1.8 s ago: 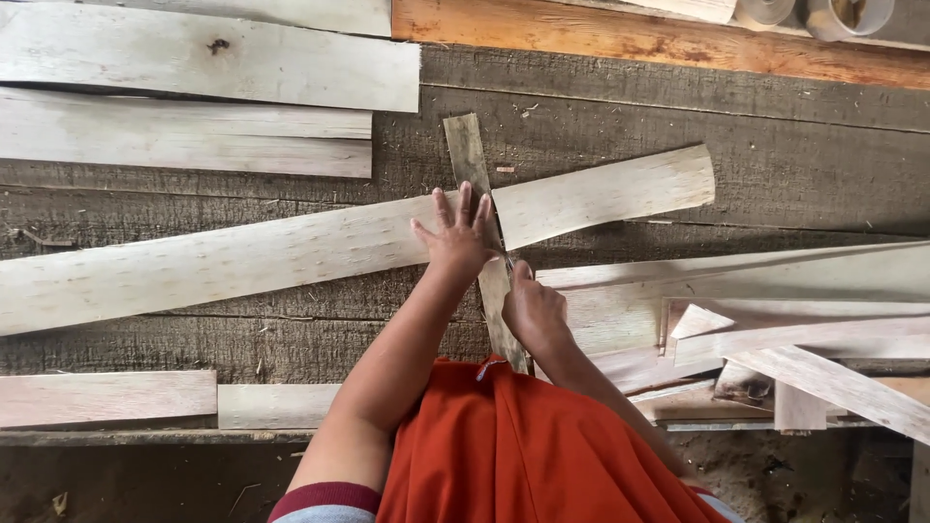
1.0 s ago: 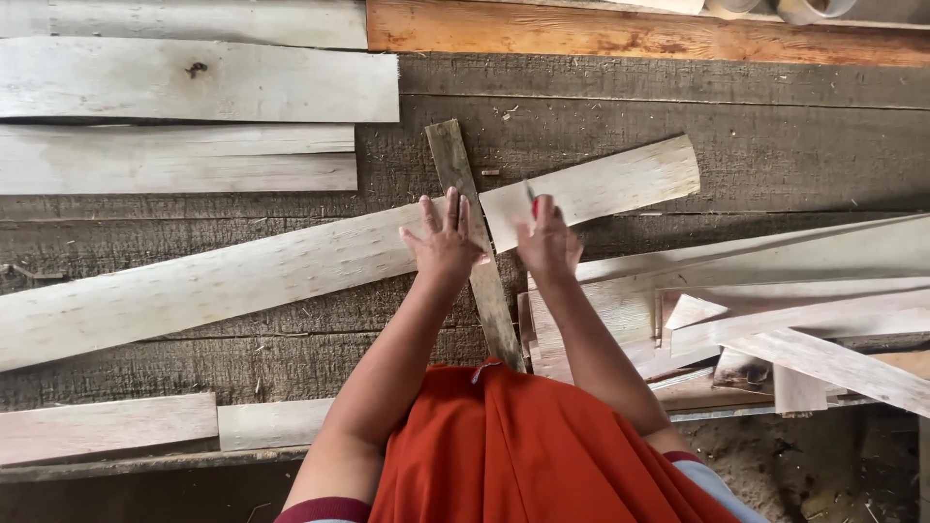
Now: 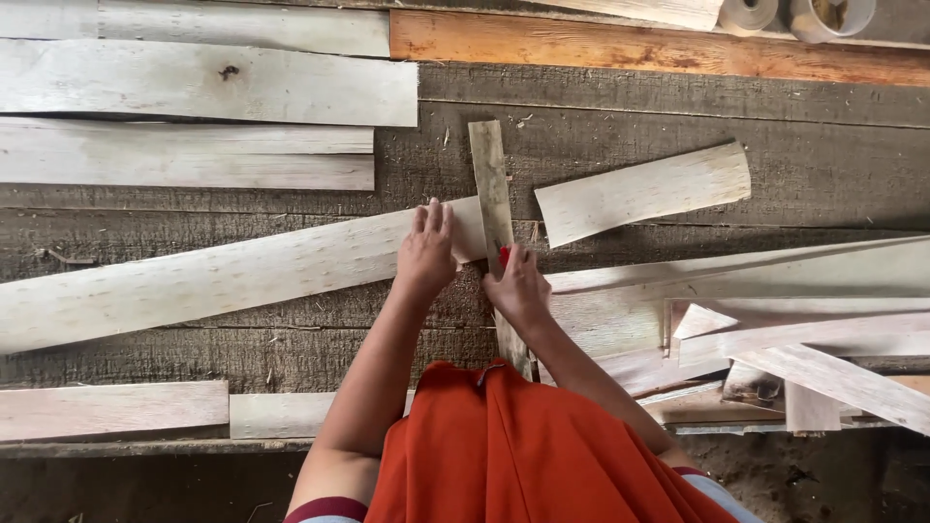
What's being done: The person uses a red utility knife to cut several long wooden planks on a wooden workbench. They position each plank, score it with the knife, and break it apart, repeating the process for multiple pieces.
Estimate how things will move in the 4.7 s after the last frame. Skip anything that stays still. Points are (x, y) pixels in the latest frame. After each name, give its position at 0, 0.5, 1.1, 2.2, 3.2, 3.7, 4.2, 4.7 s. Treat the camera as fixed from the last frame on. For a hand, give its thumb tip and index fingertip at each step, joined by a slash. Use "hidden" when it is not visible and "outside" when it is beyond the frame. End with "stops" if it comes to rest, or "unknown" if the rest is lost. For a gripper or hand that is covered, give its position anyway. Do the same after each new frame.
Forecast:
red utility knife: (504, 259) (520, 250) (538, 242) (555, 232) (518, 249) (529, 266) (592, 224) (521, 231)
long pale wood veneer strip: (237, 273) (239, 277) (198, 224) (560, 143) (242, 251) (280, 262) (249, 262) (247, 263)
narrow brown wooden straightedge: (500, 250) (511, 245) (499, 258) (499, 258) (499, 250) (498, 247) (572, 195) (506, 219)
left hand: (446, 261)/(447, 210) (445, 243)/(446, 209) (452, 233)/(487, 202) (388, 167)/(380, 197) (394, 182)/(381, 201) (446, 202)/(444, 185) (426, 207)/(425, 196) (467, 240)/(465, 200)
right hand: (490, 278)/(510, 250) (506, 271)/(520, 242) (507, 239)/(515, 233) (550, 190)/(549, 195) (488, 267)/(516, 249) (511, 265)/(521, 253) (576, 212)/(590, 210) (490, 241)/(519, 213)

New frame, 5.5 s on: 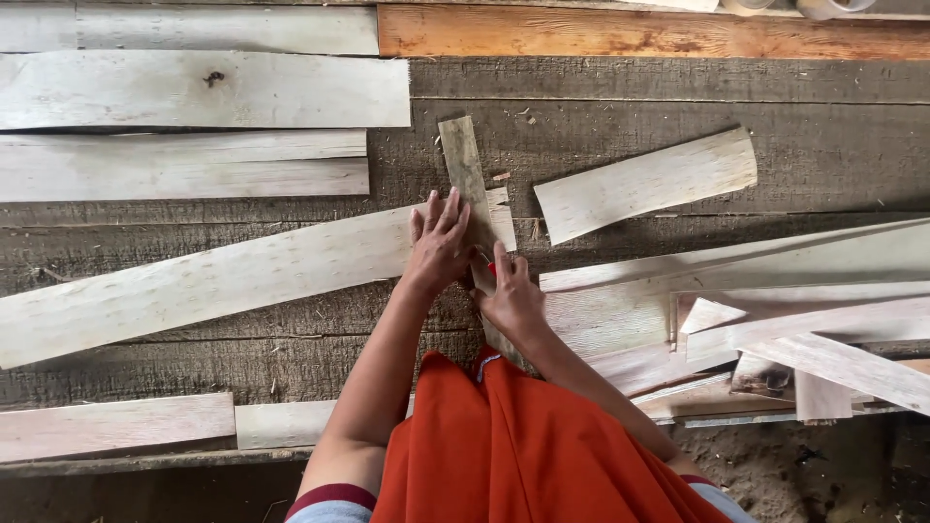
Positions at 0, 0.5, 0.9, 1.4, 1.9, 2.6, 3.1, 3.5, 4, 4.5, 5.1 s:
red utility knife: (494, 270) (543, 243) (524, 261) (533, 262) (538, 243) (527, 234) (523, 253) (522, 251) (512, 246) (508, 252) (519, 298)
right hand: (470, 294)/(500, 245) (522, 247)/(538, 231) (505, 274)/(516, 263) (511, 252)/(523, 248) (524, 230)/(528, 224) (516, 209)/(519, 211) (511, 230)/(513, 234) (505, 232)/(509, 238) (493, 222)/(501, 223) (487, 220)/(496, 217) (499, 270)/(507, 268)

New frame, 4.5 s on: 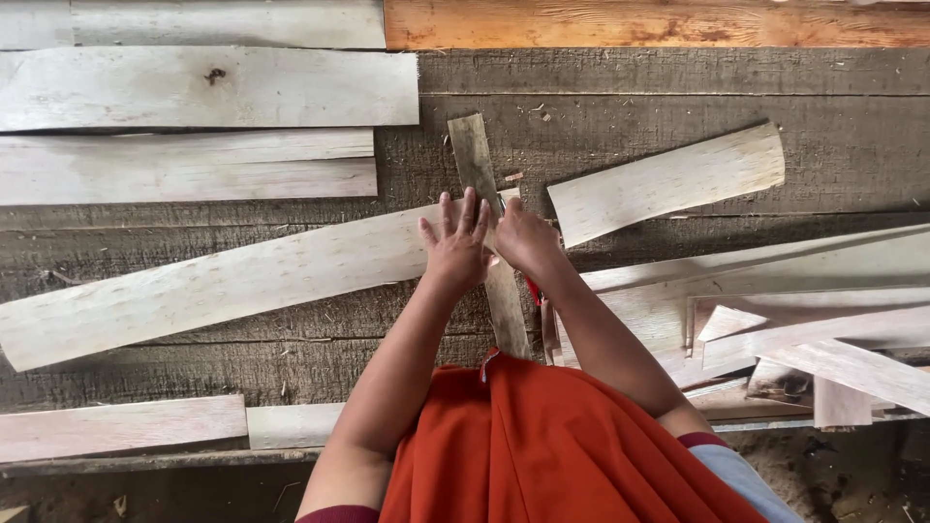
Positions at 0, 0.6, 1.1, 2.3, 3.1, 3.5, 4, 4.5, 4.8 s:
red utility knife: (522, 256) (532, 303) (528, 261) (529, 280) (528, 255) (526, 250) (526, 270) (537, 310) (548, 313)
right hand: (500, 224)/(509, 219) (513, 275)/(520, 272) (509, 233)/(518, 235) (506, 253)/(516, 248) (504, 225)/(514, 225) (498, 219)/(510, 217) (500, 240)/(510, 234) (517, 289)/(522, 283) (519, 288)/(528, 286)

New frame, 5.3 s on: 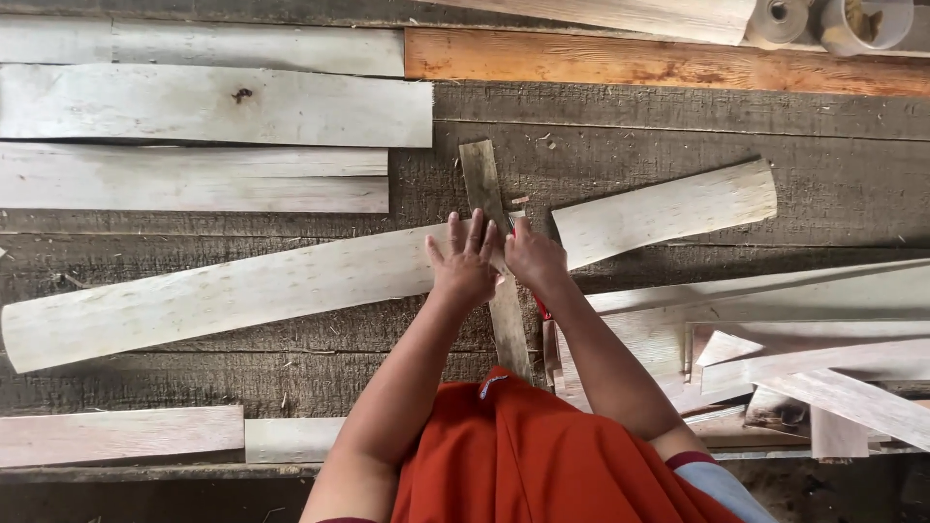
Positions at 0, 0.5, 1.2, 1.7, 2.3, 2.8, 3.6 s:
red utility knife: (529, 269) (532, 298) (547, 337) (575, 270) (584, 282) stops
right hand: (504, 240)/(514, 238) (509, 272)/(520, 266) (518, 309)/(529, 309) (551, 260)/(553, 251) (516, 254)/(529, 249) (510, 247)/(528, 244) (510, 244)/(531, 242)

